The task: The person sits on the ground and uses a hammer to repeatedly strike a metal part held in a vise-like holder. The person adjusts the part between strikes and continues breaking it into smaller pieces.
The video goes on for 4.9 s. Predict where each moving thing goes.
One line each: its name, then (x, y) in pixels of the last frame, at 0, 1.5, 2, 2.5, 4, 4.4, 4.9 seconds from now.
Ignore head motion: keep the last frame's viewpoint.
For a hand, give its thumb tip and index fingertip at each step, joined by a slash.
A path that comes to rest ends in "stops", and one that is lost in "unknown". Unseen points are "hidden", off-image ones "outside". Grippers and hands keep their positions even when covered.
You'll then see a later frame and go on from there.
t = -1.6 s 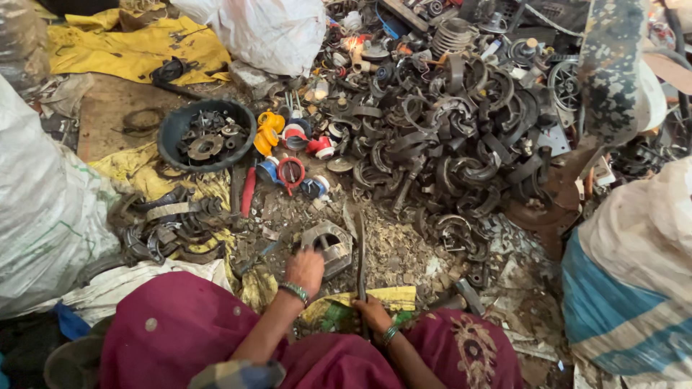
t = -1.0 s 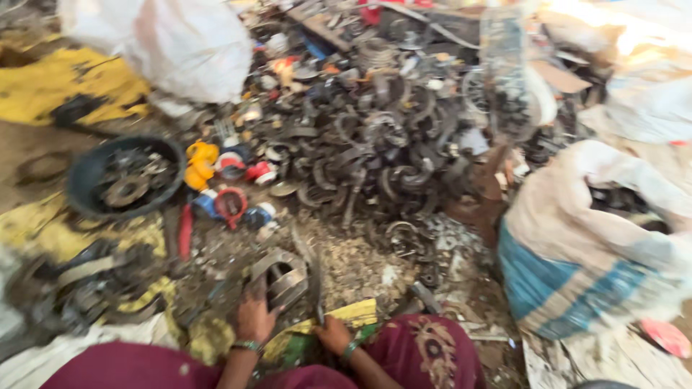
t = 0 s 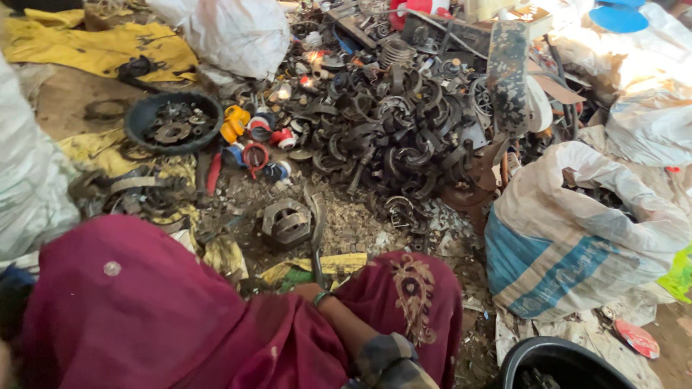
curved machete blade: (317, 236) (317, 236) (315, 232) (318, 230) (348, 185) (324, 182) (322, 176)
curved metal brake shoe: (290, 223) (290, 223) (290, 223) (295, 218) (283, 214) (285, 213) (274, 217)
right hand: (286, 300)/(292, 296) (322, 366)/(329, 366) (308, 249)/(316, 252) (313, 276)/(326, 273) (309, 229)/(316, 225) (314, 233)/(323, 229) (316, 226)/(326, 219)

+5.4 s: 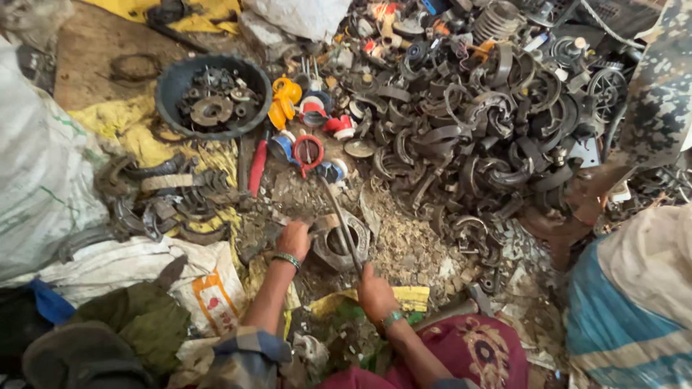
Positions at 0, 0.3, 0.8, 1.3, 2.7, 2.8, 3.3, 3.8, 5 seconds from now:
curved machete blade: (345, 229) (390, 207) (431, 198) (421, 192) (414, 218) (439, 219) (416, 214) (437, 225) (370, 240)
curved metal brake shoe: (323, 224) (335, 215) (337, 217) (339, 219) (355, 238) stops
left hand: (307, 234)/(306, 231) (323, 226)/(324, 213) (321, 226)/(323, 219) (327, 225)/(329, 217) (343, 247)/(342, 240) (346, 253)/(345, 237) (345, 249)/(342, 240) (340, 244)/(339, 243) (342, 250)/(342, 247)
right hand: (358, 275)/(368, 267) (371, 263)/(383, 253) (393, 258)/(401, 255) (392, 259)/(401, 255) (396, 280)/(406, 272) (398, 283)/(407, 276) (392, 280)/(402, 274) (398, 283)/(408, 280) (386, 286)/(397, 282)

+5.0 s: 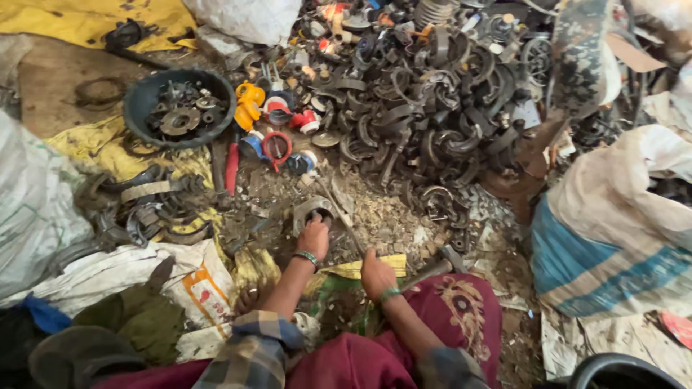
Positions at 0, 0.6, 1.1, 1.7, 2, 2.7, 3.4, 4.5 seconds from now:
curved machete blade: (346, 219) (375, 199) (368, 195) (358, 198) (365, 200) (344, 220) (395, 199) (350, 217)

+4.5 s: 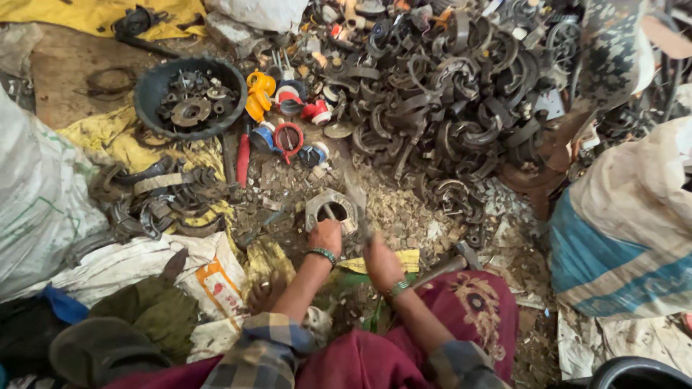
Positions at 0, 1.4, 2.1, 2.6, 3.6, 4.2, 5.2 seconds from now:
curved machete blade: (361, 211) (371, 191) (360, 203) (381, 215) (384, 218) (378, 214) (367, 209)
curved metal brake shoe: (346, 226) (347, 225) (339, 225) (339, 207) (350, 214) (351, 214) (356, 215)
left hand: (334, 226)/(333, 232) (331, 230)/(330, 235) (325, 227)/(326, 230) (345, 223)/(339, 212) (345, 214)/(338, 213) (344, 213)/(337, 212) (352, 213)/(344, 211)
right hand: (370, 246)/(379, 242) (374, 239)/(383, 237) (372, 251)/(380, 248) (373, 250)/(375, 257) (376, 256)/(381, 260) (379, 259)/(389, 250) (376, 254)/(386, 250)

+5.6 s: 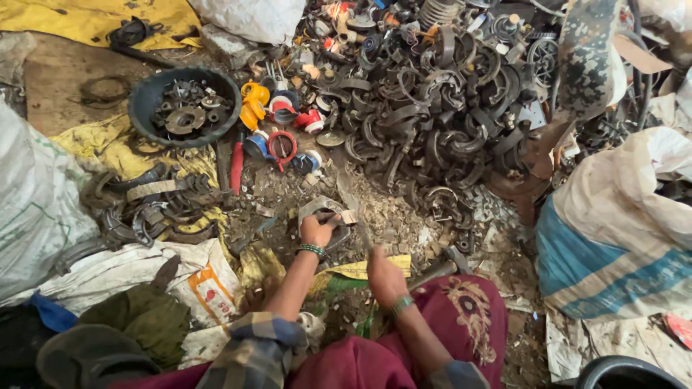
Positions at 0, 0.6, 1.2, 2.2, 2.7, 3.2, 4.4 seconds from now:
curved machete blade: (355, 211) (356, 210) (365, 201) (358, 216) (357, 211) (353, 209) (375, 190)

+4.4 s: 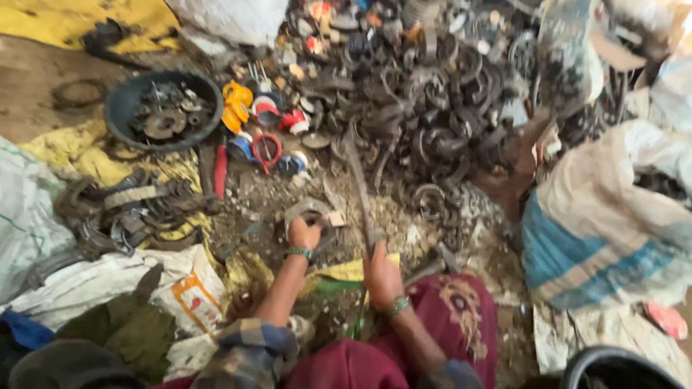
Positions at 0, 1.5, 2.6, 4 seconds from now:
curved machete blade: (361, 194) (360, 235) (342, 218) (440, 201)
curved metal brake shoe: (333, 219) (323, 219) (326, 220) (316, 220)
left hand: (326, 221)/(319, 223) (314, 218)/(304, 221) (316, 218)/(307, 218) (307, 220)/(304, 219)
right hand: (369, 258)/(379, 253) (361, 267)/(371, 263) (358, 264)/(367, 257) (379, 237)/(393, 228)

